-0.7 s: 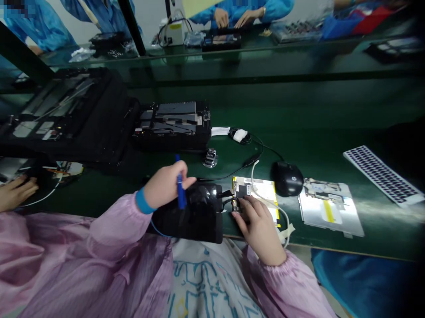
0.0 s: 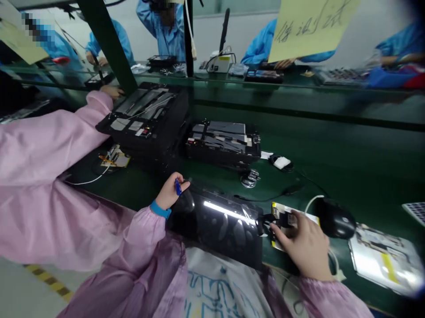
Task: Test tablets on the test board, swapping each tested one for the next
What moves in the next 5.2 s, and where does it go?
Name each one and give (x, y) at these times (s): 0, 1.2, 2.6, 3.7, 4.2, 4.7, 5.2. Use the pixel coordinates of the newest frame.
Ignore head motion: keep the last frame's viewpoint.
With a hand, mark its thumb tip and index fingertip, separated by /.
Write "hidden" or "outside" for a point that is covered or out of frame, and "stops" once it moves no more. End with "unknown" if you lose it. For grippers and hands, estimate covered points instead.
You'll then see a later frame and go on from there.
clear protective film: (216, 224) (215, 223) (261, 235) (226, 234) (294, 204) (272, 221) (218, 217)
right hand: (273, 226)/(291, 211) (205, 247)/(195, 228) (281, 206)/(285, 210) (257, 239)/(253, 224) (370, 178)/(327, 171) (332, 195)/(297, 185) (203, 234)/(199, 212)

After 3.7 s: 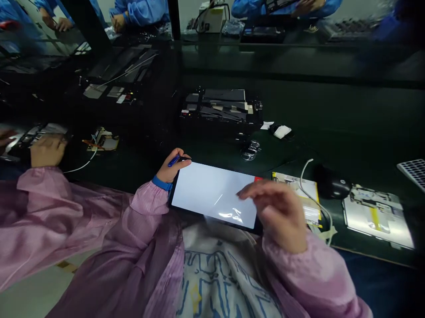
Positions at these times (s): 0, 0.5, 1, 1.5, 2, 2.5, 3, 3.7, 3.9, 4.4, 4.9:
blue marker pen: (175, 160) (174, 161) (174, 162) (167, 159) (167, 158) (166, 158) (168, 157) stops
clear protective film: (229, 205) (294, 170) (276, 186) (217, 191) (218, 196) (218, 194) (218, 194) (218, 194) (218, 194) hidden hidden
left hand: (191, 162)/(181, 158) (191, 160)/(181, 158) (188, 165)/(181, 158) (183, 152)/(180, 157) (183, 150)/(180, 156) (184, 149)/(180, 156) (184, 150)/(180, 156) stops
right hand: (263, 205)/(258, 191) (377, 131)/(334, 128) (350, 147)/(305, 145) (202, 209)/(197, 188) (271, 209)/(266, 197) (252, 215)/(261, 185) (251, 218)/(259, 187) (252, 218)/(258, 186) (251, 218)/(258, 186) (249, 213)/(265, 182) (229, 221)/(226, 214)

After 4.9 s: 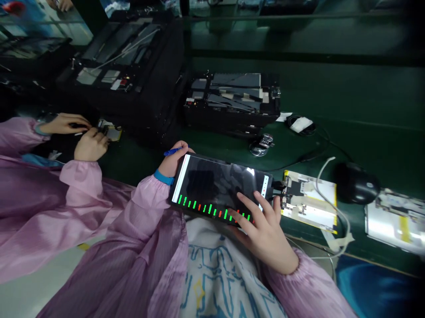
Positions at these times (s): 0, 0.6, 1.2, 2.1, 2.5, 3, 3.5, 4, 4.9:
blue marker pen: (172, 151) (171, 151) (176, 151) (186, 145) (188, 144) (185, 145) (186, 145) (182, 151) (178, 153)
white USB cable: (323, 196) (323, 196) (330, 158) (358, 209) (335, 213) (330, 214) (325, 215) (321, 217) (320, 220)
left hand: (188, 146)/(184, 151) (189, 146)/(184, 150) (193, 148)/(184, 145) (199, 147)/(190, 141) (201, 147)/(190, 141) (200, 147)/(188, 141) (200, 148)/(189, 142) (196, 150)/(187, 144) (194, 151)/(186, 149)
right hand: (232, 221)/(229, 213) (226, 222)/(217, 210) (322, 165)/(329, 161) (341, 209)/(303, 202) (294, 199)/(294, 214) (288, 200)/(282, 211) (281, 201)/(281, 213) (280, 202)/(275, 214) (277, 221)/(269, 214)

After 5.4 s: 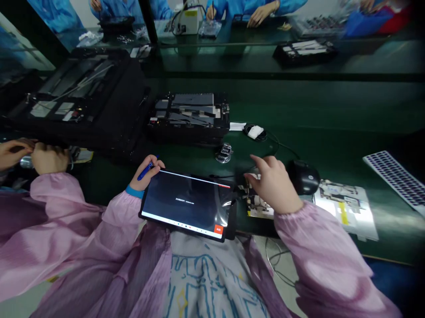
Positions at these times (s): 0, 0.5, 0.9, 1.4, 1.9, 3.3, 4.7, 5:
black USB adapter cable: (236, 175) (248, 169) (251, 178) (248, 179) (248, 180) (252, 178) (242, 172) (242, 172)
right hand: (247, 172)/(247, 162) (230, 173)/(228, 172) (243, 214)/(237, 213) (237, 211)/(235, 212) (239, 211)/(236, 211) (235, 215)/(231, 212) (145, 251)/(137, 224) (175, 233)/(173, 210)

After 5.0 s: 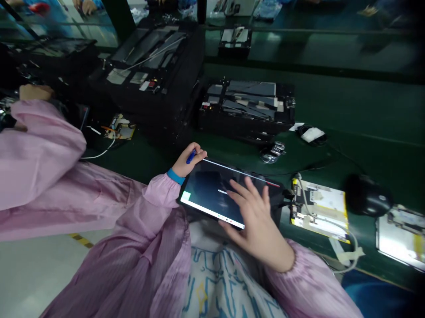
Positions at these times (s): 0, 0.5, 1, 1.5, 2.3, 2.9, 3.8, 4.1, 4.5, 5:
black tablet: (229, 197) (232, 196) (230, 197) (230, 192) (232, 194) (236, 195) (235, 194) (234, 193) (238, 190) (246, 174)
blue marker pen: (191, 156) (191, 156) (189, 155) (190, 153) (190, 154) (192, 154) (192, 154) (192, 154) (191, 153) (201, 147)
left hand: (208, 152)/(198, 154) (208, 152)/(198, 154) (205, 150)/(196, 152) (207, 146)/(196, 151) (207, 148)/(197, 151) (209, 149)/(198, 151) (209, 149)/(199, 151) (209, 148)/(199, 150) (207, 147)/(198, 149) (211, 144)/(204, 145)
right hand: (222, 220)/(223, 196) (241, 229)/(237, 216) (277, 232)/(307, 218) (280, 225)/(298, 204) (279, 225)/(292, 202) (277, 227)/(292, 205) (271, 225)/(288, 204) (269, 224)/(284, 202) (269, 225)/(287, 204) (274, 221)/(290, 198)

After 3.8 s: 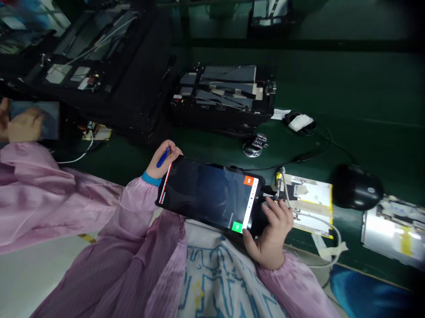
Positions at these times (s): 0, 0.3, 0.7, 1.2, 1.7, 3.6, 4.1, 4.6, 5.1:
black tablet: (209, 196) (209, 195) (211, 192) (218, 176) (215, 184) (209, 188) (207, 189) stops
right hand: (244, 227)/(261, 205) (243, 226)/(258, 204) (242, 227)/(260, 205) (246, 223)/(264, 199) (247, 220)/(263, 197) (298, 196)/(318, 180) (297, 196)/(305, 176) (277, 202)/(273, 190) (292, 199)/(285, 195)

